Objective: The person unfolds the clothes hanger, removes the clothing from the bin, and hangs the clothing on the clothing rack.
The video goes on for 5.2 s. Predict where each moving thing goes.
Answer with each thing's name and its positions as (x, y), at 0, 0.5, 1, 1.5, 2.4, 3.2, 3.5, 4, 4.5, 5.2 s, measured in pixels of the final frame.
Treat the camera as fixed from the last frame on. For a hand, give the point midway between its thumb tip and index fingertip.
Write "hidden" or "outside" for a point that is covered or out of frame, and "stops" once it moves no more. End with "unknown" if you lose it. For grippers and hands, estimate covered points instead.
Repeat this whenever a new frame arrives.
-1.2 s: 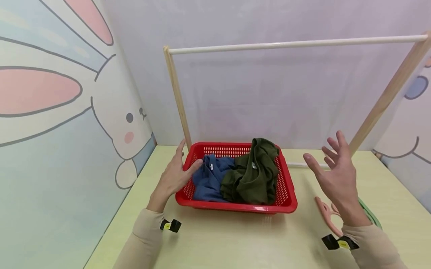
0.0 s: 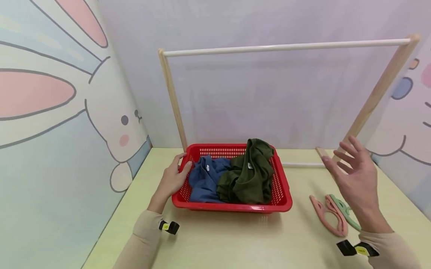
green folding clothes hanger: (348, 214) (348, 214) (348, 214) (348, 214) (348, 214) (348, 214) (354, 209) stops
right hand: (342, 150) (373, 167) (379, 184) (372, 194) (365, 199) (359, 205) (357, 208) stops

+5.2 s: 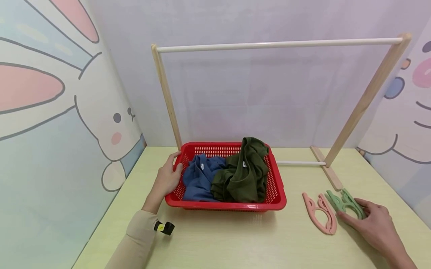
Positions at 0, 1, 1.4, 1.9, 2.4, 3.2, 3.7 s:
green folding clothes hanger: (348, 207) (346, 179) (330, 150) (306, 135) (302, 132) (298, 133) (292, 134)
left hand: (180, 159) (180, 160) (180, 160) (180, 160) (180, 159) (177, 152) (212, 138)
right hand: (352, 208) (349, 179) (331, 150) (309, 133) (303, 131) (300, 133) (293, 134)

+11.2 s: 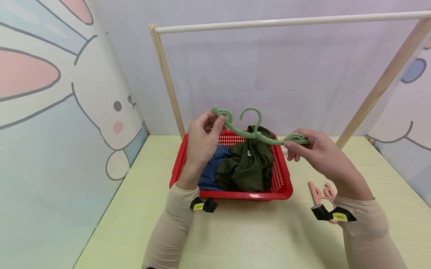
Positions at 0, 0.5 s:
left hand: (225, 117) (225, 131)

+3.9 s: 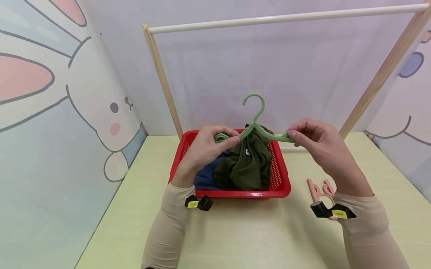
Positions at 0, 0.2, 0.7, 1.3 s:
right hand: (291, 135) (291, 134) (293, 129) (305, 124)

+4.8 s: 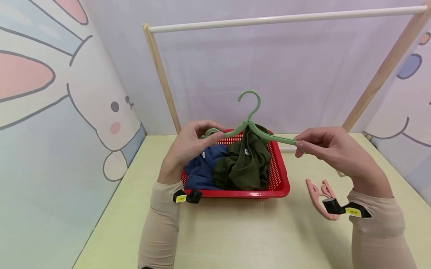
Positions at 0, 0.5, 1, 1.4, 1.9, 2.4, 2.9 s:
green folding clothes hanger: (249, 123) (250, 122) (251, 123) (255, 122) (265, 114) (268, 118) (266, 118)
left hand: (226, 134) (222, 132) (217, 125) (214, 126) (200, 127) (200, 140) (202, 148)
right hand: (300, 148) (302, 147) (303, 147) (309, 145) (320, 141) (325, 141) (325, 141)

